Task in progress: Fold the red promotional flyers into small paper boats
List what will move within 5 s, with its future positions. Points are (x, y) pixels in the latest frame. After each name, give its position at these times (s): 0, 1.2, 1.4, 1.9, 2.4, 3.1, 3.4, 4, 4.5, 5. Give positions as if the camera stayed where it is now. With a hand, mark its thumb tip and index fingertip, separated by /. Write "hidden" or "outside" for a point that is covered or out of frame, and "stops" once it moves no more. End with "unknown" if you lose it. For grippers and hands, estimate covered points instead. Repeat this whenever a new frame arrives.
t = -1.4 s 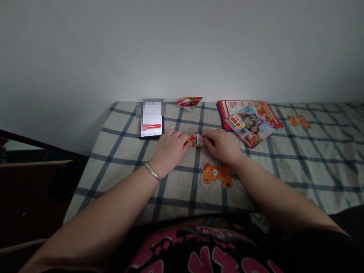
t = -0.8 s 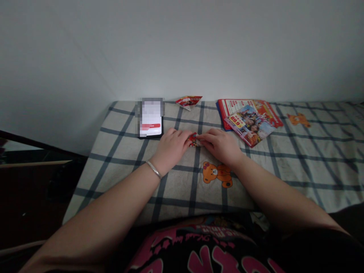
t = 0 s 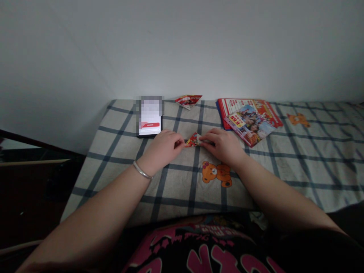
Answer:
left hand: (184, 145)/(182, 147) (181, 143)/(183, 141) (190, 145)/(196, 137) (191, 145)/(194, 141) (192, 146)/(196, 137) (193, 142)/(197, 137) (192, 143)/(197, 138) (191, 143)/(194, 139) (192, 142)/(196, 137) (196, 146)/(195, 138)
right hand: (201, 143)/(200, 141) (201, 144)/(202, 143) (201, 144)/(202, 143) (204, 145)/(203, 144) (204, 144)/(202, 144) (207, 142)/(202, 142) (209, 143)/(204, 145) (204, 147)/(194, 146) (204, 145)/(198, 143) (203, 145)/(200, 145)

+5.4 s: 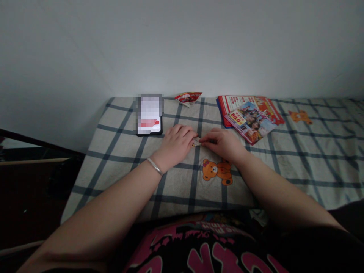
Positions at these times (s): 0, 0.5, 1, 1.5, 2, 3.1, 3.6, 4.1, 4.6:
left hand: (193, 141)/(196, 137) (193, 140)/(193, 137) (192, 141)/(194, 136) (193, 140)/(195, 136) (197, 145)/(196, 136) (197, 144)/(196, 136) (191, 143)/(192, 136) (191, 143)/(188, 143) (187, 139)/(184, 141)
right hand: (203, 143)/(200, 143) (203, 145)/(198, 147) (208, 146)/(201, 147) (210, 144)/(205, 146) (206, 142)/(207, 144) (210, 139)/(209, 140) (204, 144)/(203, 137) (204, 144)/(205, 145) (200, 138)/(205, 140)

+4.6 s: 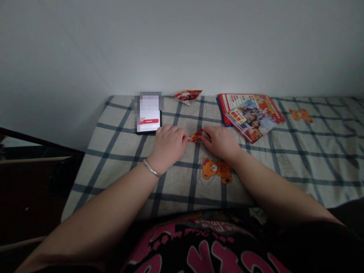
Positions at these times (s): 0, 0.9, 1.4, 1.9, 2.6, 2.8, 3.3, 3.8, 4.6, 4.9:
left hand: (187, 137)/(183, 140) (187, 137)/(184, 137) (186, 138)/(188, 137) (185, 137)/(190, 136) (185, 138)/(189, 138) (183, 139)/(188, 139) (189, 141)/(188, 141) (190, 137)/(188, 137) (182, 135)/(182, 135) (179, 133)/(180, 134)
right hand: (200, 137)/(204, 139) (201, 136)/(204, 137) (201, 136)/(200, 128) (203, 134)/(202, 132) (208, 134)/(203, 130) (208, 134)/(203, 130) (202, 143)/(200, 136) (206, 138)/(201, 135) (209, 134)/(208, 134) (209, 132)/(211, 132)

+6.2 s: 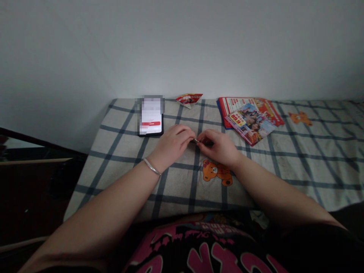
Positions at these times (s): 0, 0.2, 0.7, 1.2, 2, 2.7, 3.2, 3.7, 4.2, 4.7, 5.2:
left hand: (190, 138)/(193, 139) (185, 135)/(190, 132) (186, 136)/(191, 137) (189, 138)/(192, 135) (188, 138)/(192, 134) (192, 139)/(194, 132) (193, 139)/(195, 133) (193, 140)/(196, 134) (191, 142)/(196, 129) (187, 142)/(195, 138) (191, 141)/(194, 134)
right hand: (199, 144)/(198, 143) (198, 142)/(199, 143) (197, 143)/(197, 144) (196, 145)/(195, 142) (195, 143)/(197, 140) (194, 144)/(194, 139) (198, 146)/(193, 138) (200, 145)/(195, 139) (200, 142)/(195, 134) (201, 143)/(197, 138) (196, 144)/(194, 136)

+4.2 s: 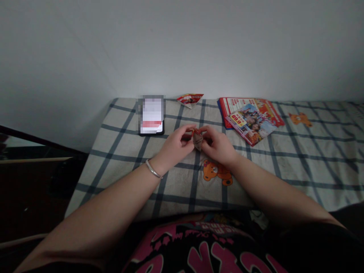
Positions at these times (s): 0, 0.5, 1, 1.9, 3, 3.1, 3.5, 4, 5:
left hand: (192, 142)/(197, 129) (188, 142)/(196, 138) (192, 141)/(195, 134) (184, 142)/(190, 141) (188, 144)/(187, 144) (188, 142)/(187, 142) (190, 143)/(191, 135) (190, 141)/(191, 137) (187, 143)/(192, 137)
right hand: (201, 142)/(196, 134) (201, 143)/(198, 138) (197, 144)/(195, 136) (200, 141)/(194, 140) (192, 148)/(193, 136) (193, 148)/(194, 138) (193, 148)/(195, 138) (193, 148)/(199, 143) (194, 149)/(195, 134)

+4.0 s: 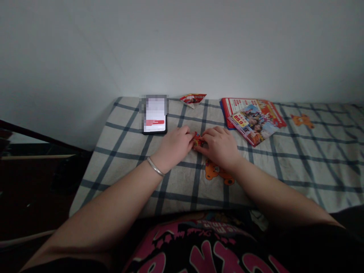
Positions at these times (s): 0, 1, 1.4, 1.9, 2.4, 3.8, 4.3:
left hand: (193, 140)/(193, 137) (190, 142)/(195, 136) (192, 143)/(191, 144) (195, 140)/(197, 142) (193, 136)/(194, 134) (196, 140)/(196, 143) (194, 141)/(196, 143)
right hand: (196, 147)/(202, 142) (197, 149)/(198, 133) (196, 150)/(195, 140) (196, 146)/(199, 147) (201, 140)/(200, 140) (203, 142)/(201, 143) (201, 142)/(199, 144)

